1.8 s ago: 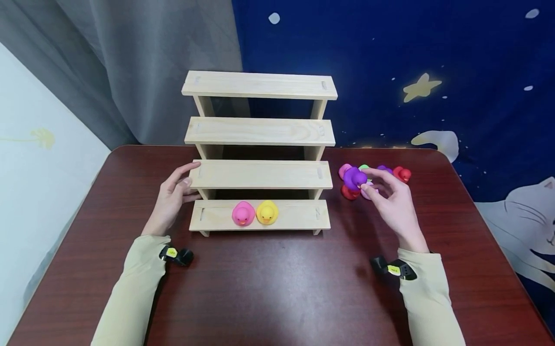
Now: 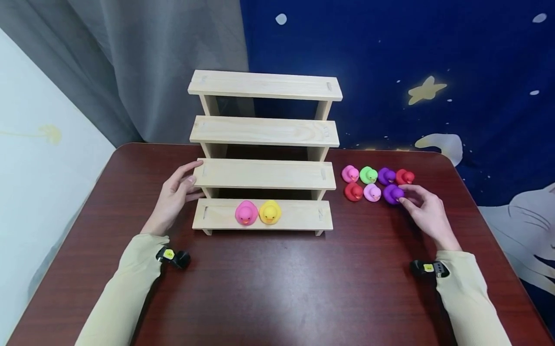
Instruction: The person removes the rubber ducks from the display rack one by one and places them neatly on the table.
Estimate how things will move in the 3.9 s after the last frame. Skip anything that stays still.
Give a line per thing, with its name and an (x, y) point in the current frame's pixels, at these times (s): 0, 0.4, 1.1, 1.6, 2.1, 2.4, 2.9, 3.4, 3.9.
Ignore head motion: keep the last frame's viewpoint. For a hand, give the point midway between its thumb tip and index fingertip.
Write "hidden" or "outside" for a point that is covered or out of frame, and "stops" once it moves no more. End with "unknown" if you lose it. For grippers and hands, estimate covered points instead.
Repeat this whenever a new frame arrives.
left hand: (193, 168) (192, 169) (184, 175) (183, 182) (184, 190) (184, 196) (194, 208) (201, 211) (201, 212)
right hand: (395, 192) (395, 191) (398, 189) (386, 188) (362, 193) (352, 197) (330, 204) (317, 204) (294, 208)

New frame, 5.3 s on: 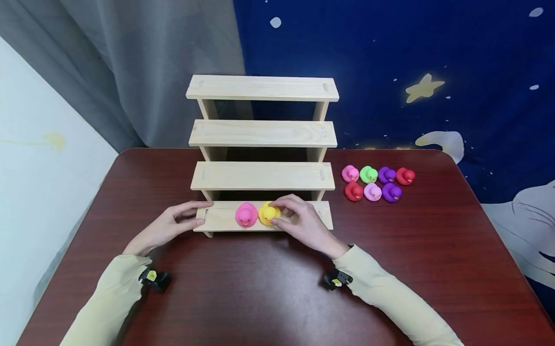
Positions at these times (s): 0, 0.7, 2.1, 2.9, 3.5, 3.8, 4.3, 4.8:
yellow rubber duck: (270, 213) (281, 215) (326, 211) (350, 210) (359, 210) stops
right hand: (265, 215) (278, 217) (327, 214) (351, 213) (361, 213) (361, 213) (364, 208) (361, 205)

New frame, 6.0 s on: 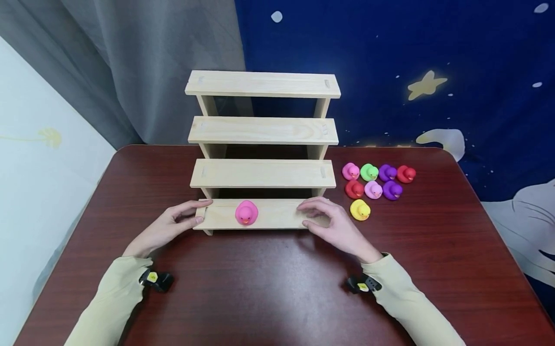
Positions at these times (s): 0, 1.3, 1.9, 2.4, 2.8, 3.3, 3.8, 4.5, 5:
bright pink rubber duck: (246, 212) (246, 213) (253, 212) (267, 214) (279, 213) (294, 214) (313, 212) (339, 210) (358, 209)
right hand: (296, 217) (241, 214) (249, 214) (265, 214) (277, 214) (292, 216) (313, 216) (341, 213) (359, 212)

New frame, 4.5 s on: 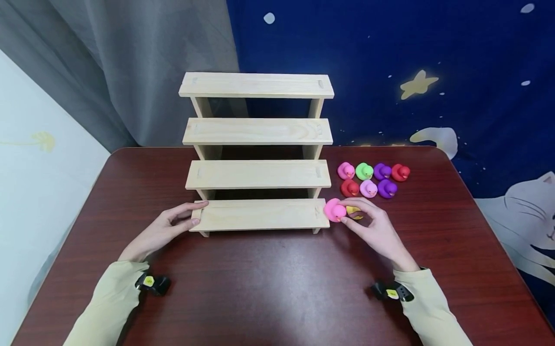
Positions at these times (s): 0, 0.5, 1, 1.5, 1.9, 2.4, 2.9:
bright pink rubber duck: (335, 210) (353, 208) (374, 205) (395, 202) (407, 197) (410, 193) (408, 191)
right hand: (337, 212) (354, 210) (376, 207) (398, 203) (409, 198) (413, 193) (410, 190)

